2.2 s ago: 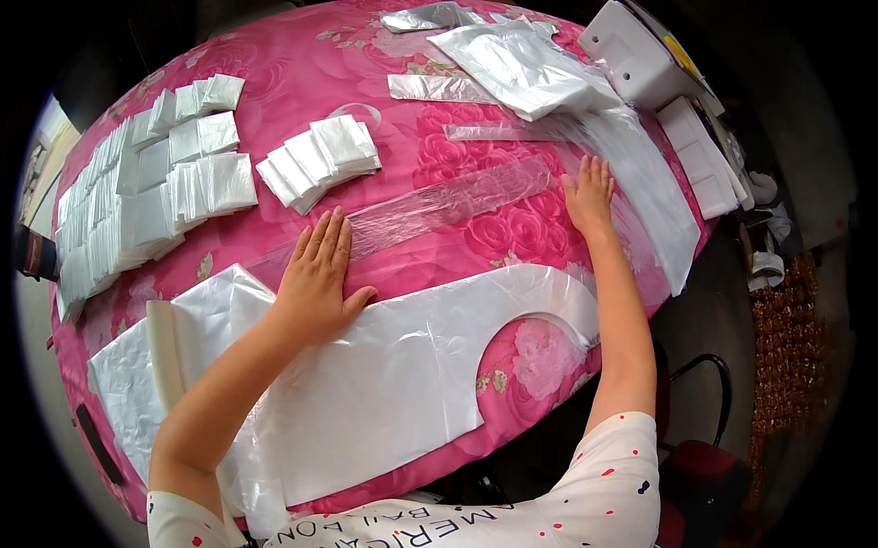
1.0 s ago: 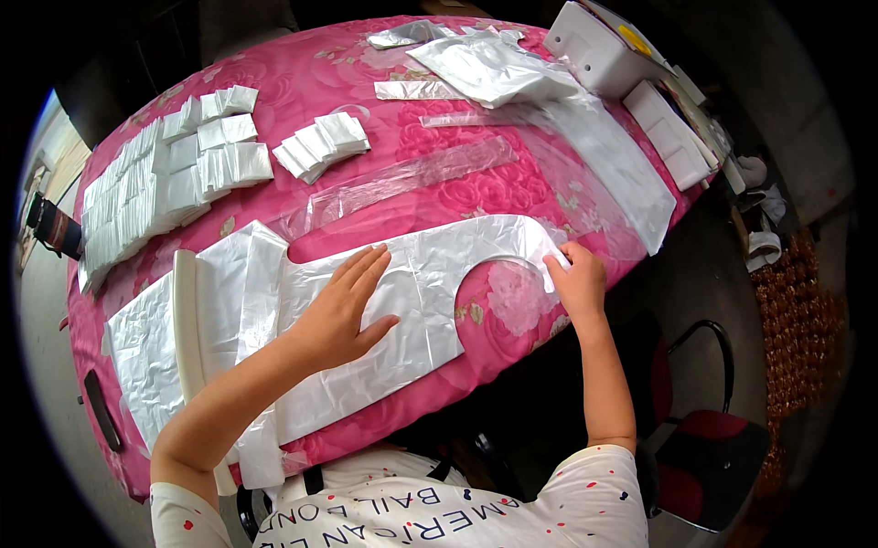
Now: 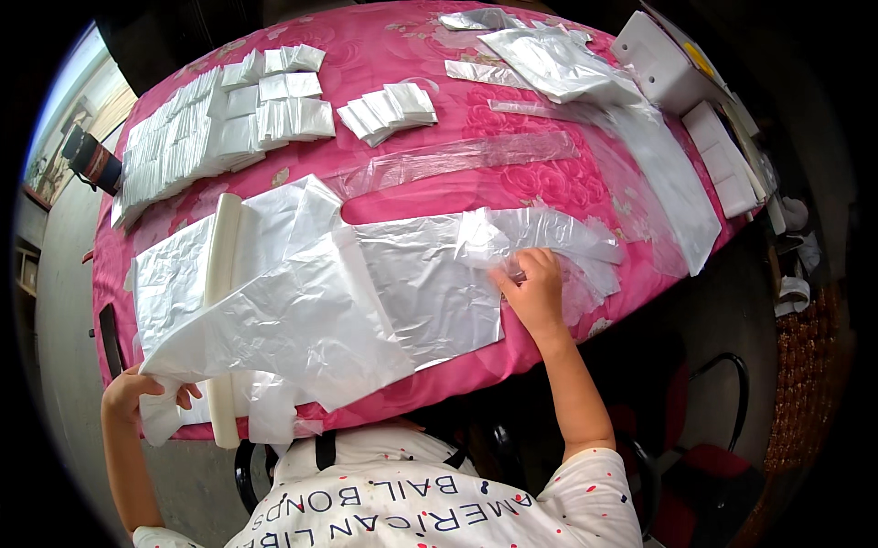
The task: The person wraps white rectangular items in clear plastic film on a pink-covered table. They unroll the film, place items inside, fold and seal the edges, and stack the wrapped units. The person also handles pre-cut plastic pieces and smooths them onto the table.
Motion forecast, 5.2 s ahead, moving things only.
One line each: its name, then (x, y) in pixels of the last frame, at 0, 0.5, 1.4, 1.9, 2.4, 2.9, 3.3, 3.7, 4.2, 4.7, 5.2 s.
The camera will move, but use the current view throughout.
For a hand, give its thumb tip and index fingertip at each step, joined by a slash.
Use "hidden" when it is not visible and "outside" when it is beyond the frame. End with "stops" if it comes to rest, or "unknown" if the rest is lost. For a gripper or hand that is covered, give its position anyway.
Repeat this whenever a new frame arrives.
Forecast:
white pre-cut plastic sheets: (350, 301) (335, 298) (392, 304) (386, 296) (378, 300) (391, 292) (394, 292) (402, 293) (393, 277) stops
left hand: (155, 390)/(185, 374) (154, 337)/(156, 324) (394, 294)/(411, 261) (424, 245)/(420, 206) (443, 249)/(427, 234) (469, 238)/(456, 225) (477, 232)/(469, 219) (488, 238)/(493, 197) (503, 280)/(489, 213) (503, 287)/(486, 212) unknown
right hand: (496, 271)/(512, 254) (281, 400)/(283, 383) (590, 255)/(581, 241) (559, 235)/(572, 227) (498, 252)/(497, 242) (582, 239)/(580, 232) (591, 235)/(589, 225) (580, 232)/(585, 207) (487, 238)/(514, 205) (590, 255)/(619, 242) (523, 259)/(548, 226)

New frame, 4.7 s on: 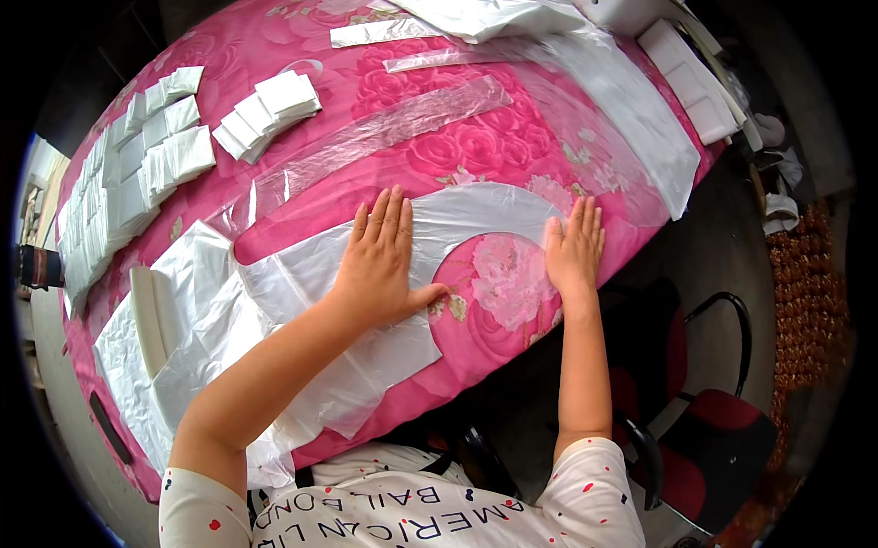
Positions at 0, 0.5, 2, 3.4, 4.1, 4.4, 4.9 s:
white pre-cut plastic sheets: (316, 308) (311, 302) (220, 390) (273, 319) (290, 316) (288, 317) (220, 392)
right hand: (549, 219)/(584, 198) (462, 244)/(488, 198) (279, 482)/(264, 457) (407, 236)/(418, 187) (534, 208)/(570, 193) (558, 198)/(593, 170) (294, 470)/(271, 460)

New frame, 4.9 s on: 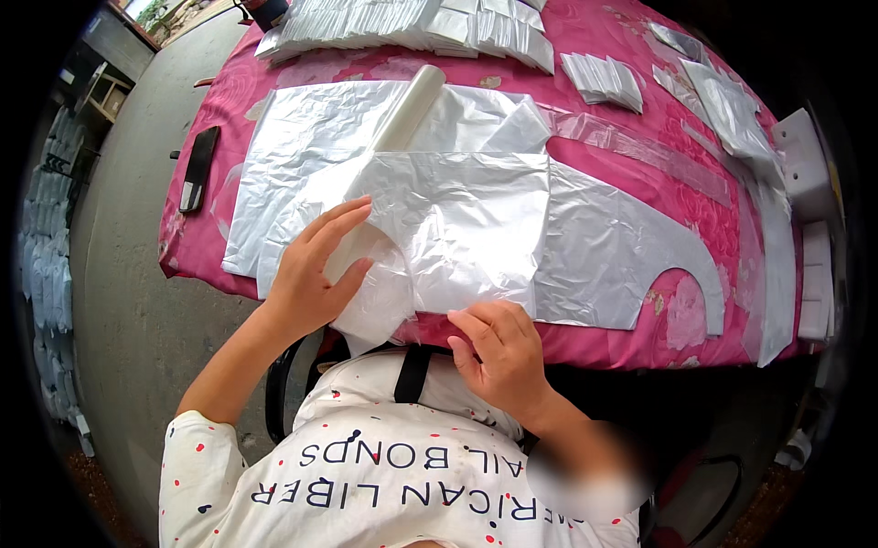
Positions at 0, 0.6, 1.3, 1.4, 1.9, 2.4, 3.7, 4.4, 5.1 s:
white pre-cut plastic sheets: (473, 219) (455, 218) (458, 210) (458, 209) (451, 208) (494, 219) (507, 221) (510, 213) (505, 219)
left hand: (364, 263)/(369, 210) (325, 306)/(318, 269) (296, 280)/(259, 242) (293, 272)/(261, 243) (284, 246)/(293, 247) (431, 237)/(437, 230) (540, 273)/(560, 248) (536, 276)/(559, 250) (536, 271)/(558, 241)
right hand: (457, 341)/(457, 314) (396, 310)/(402, 278) (312, 276)/(304, 255) (314, 274)/(302, 254) (290, 299)/(253, 236) (742, 214)/(757, 192) (660, 252)/(673, 266) (723, 264)/(729, 256) (719, 270)/(740, 256)

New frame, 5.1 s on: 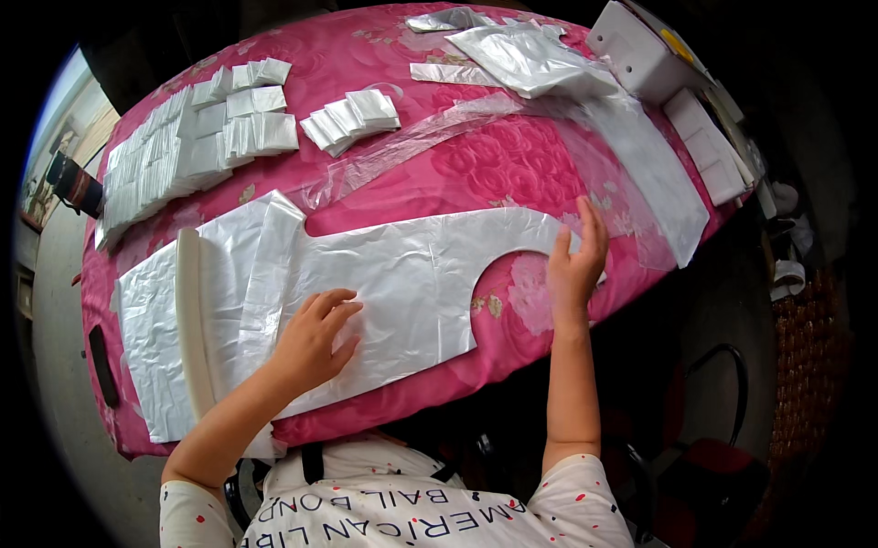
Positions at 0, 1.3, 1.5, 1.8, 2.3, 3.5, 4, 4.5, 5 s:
white pre-cut plastic sheets: (329, 299) (319, 331) (319, 331) (319, 331) (319, 331) (319, 331) (319, 331) (307, 303) (300, 300)
left hand: (356, 343)/(359, 308) (308, 266)/(296, 212) (322, 265)/(302, 209) (329, 266)/(304, 208) (326, 268)/(300, 205) (320, 268)/(294, 203) (314, 247)/(283, 189) (265, 425)/(239, 378) (247, 430)/(213, 387)
right hand: (564, 228)/(581, 199) (490, 141)/(515, 122) (514, 131)/(542, 121) (390, 172)/(402, 128) (485, 149)/(505, 122) (443, 164)/(456, 129) (477, 169)/(491, 130) (294, 416)/(267, 395) (282, 364)/(252, 350)

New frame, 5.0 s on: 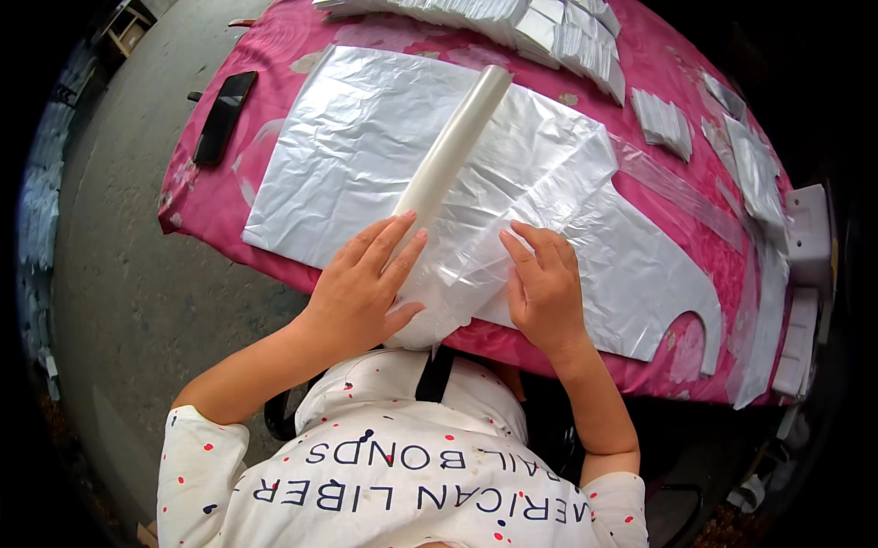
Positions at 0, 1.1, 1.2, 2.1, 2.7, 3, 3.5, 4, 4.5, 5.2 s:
cream plastic tube: (432, 185) (397, 162) stops
left hand: (410, 304)/(424, 240) (345, 271)/(350, 240) (332, 286)/(326, 249) (404, 292)/(415, 302) (398, 338)/(402, 317) (377, 354)/(379, 352) (361, 358)/(357, 346) (379, 339)/(370, 305) (374, 378)/(376, 368) (556, 236)/(565, 209)
right hand: (518, 269)/(507, 237) (495, 289)/(493, 254) (494, 290)/(493, 253) (500, 300)/(500, 268) (460, 308)/(461, 275) (469, 314)/(481, 272) (453, 318)/(457, 280) (396, 361)/(388, 325) (397, 369)/(372, 348) (764, 235)/(761, 223)

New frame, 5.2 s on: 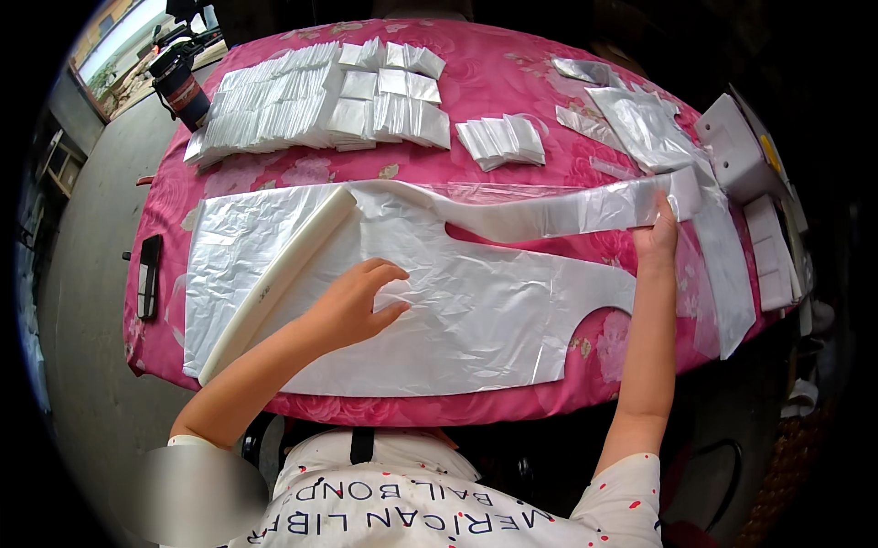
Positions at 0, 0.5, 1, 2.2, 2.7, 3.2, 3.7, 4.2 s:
cream plastic tube: (268, 285) (268, 285) (268, 285) (268, 285) (268, 285) (285, 296) (289, 319) (333, 316)
left hand: (402, 306)/(404, 278) (447, 240)/(445, 193) (450, 234)/(445, 188) (442, 236)/(441, 188) (461, 236)/(449, 181) (194, 266)/(204, 246) (221, 294)/(219, 268) (228, 296)/(219, 264)
right hand: (660, 187)/(655, 176) (652, 190)/(650, 190) (657, 193)/(675, 195) (577, 217)/(589, 190) (632, 208)/(653, 196) (286, 318)/(255, 286) (261, 328)/(266, 258) (303, 295)/(317, 238)

